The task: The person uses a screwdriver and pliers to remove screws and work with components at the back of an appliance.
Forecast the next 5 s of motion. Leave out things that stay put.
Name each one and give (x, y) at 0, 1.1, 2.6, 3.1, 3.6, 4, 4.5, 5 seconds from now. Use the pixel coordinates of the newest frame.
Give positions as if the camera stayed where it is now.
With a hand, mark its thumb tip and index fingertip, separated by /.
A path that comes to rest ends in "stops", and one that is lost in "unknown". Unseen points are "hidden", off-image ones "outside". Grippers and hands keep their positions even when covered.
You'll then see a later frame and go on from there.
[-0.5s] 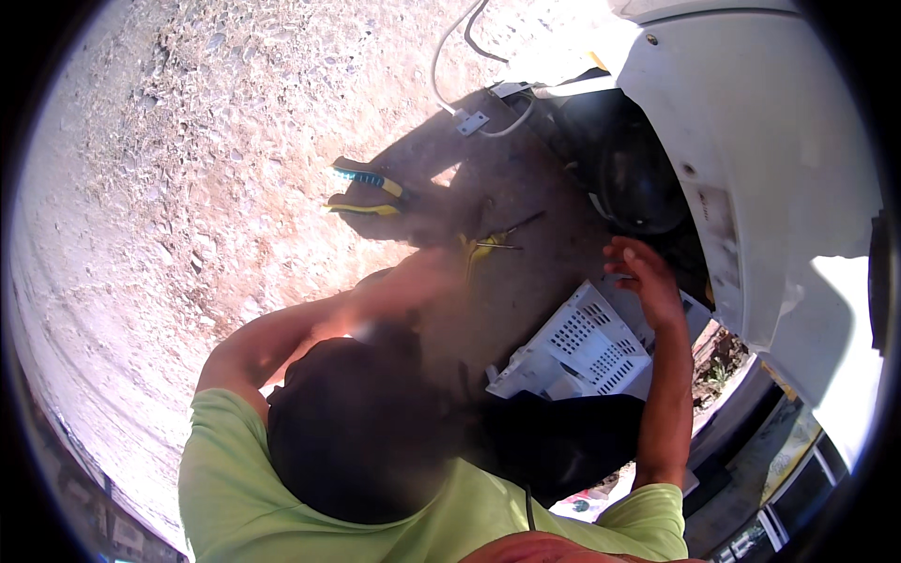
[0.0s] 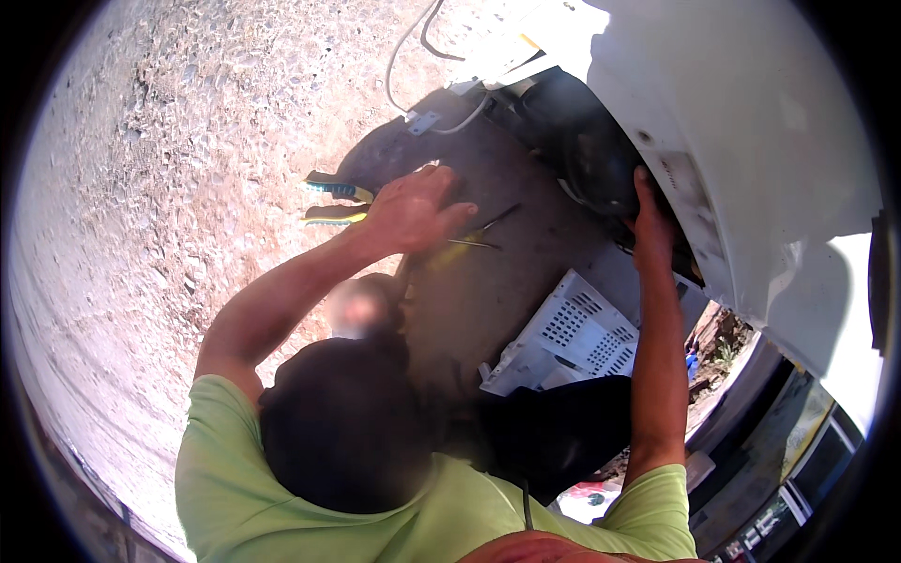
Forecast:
black rounded compressor: (602, 169) (600, 168) (588, 158) (593, 166) (615, 187) (624, 202) (629, 210) (639, 220)
left hand: (469, 207)/(447, 181) (538, 100)/(539, 92) (492, 157)/(505, 122) (495, 147)/(500, 122) (592, 167)/(597, 117) (638, 194)/(641, 147) (630, 189)/(660, 172) (656, 203)/(662, 172)
right hand: (640, 171)/(652, 172) (643, 165)/(655, 163) (644, 160)/(620, 148) (646, 177)/(624, 152) (643, 176)/(640, 163) (572, 254)/(571, 246) (574, 191)/(584, 186) (563, 184)/(572, 179)

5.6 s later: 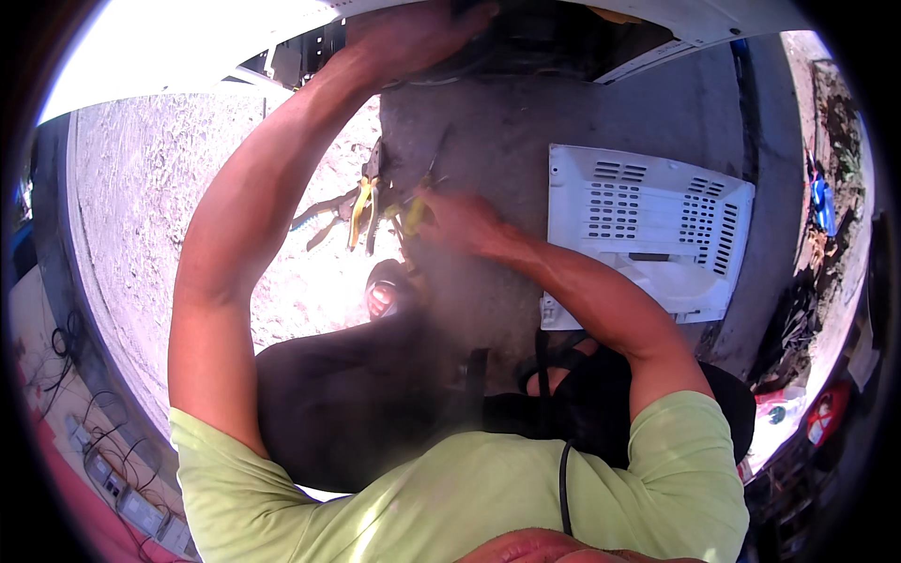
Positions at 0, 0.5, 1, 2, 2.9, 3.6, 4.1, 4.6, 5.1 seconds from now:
screwdriver with black and yellow handle: (394, 211) (419, 207) (455, 183) (522, 137) (511, 136) (499, 140) (553, 141) (566, 96) (538, 82)
left hand: (490, 3)/outside (486, 11)/outside (483, 14)/outside (472, 12)/outside (481, 10)/outside (473, 16)/outside (474, 13)/outside (465, 8)/outside (465, 11)/outside
right hand: (425, 222)/(425, 194) (436, 207)/(443, 184) (453, 139)/(448, 132) (501, 81)/(496, 86) (509, 83)/(503, 89) (494, 131)/(490, 134) (532, 112)/(529, 120) (561, 104)/(562, 113) (531, 87)/(540, 90)

